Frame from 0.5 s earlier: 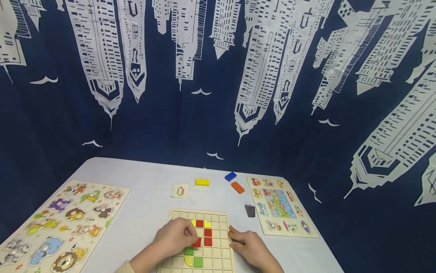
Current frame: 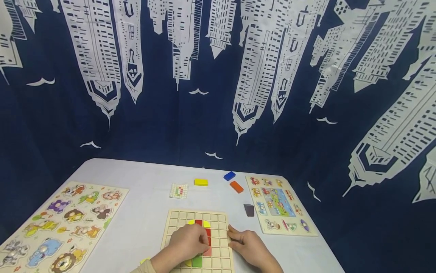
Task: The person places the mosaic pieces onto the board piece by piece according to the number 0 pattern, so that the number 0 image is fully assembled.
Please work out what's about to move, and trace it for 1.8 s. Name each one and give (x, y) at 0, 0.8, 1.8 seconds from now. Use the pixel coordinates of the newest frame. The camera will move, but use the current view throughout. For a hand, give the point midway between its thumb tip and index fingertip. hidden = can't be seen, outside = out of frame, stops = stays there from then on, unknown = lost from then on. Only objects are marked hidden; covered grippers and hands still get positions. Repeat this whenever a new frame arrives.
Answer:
yellow quarter-circle mosaic tile: (144, 261) (146, 264) (186, 259)
left hand: (212, 248) (155, 252) (189, 259)

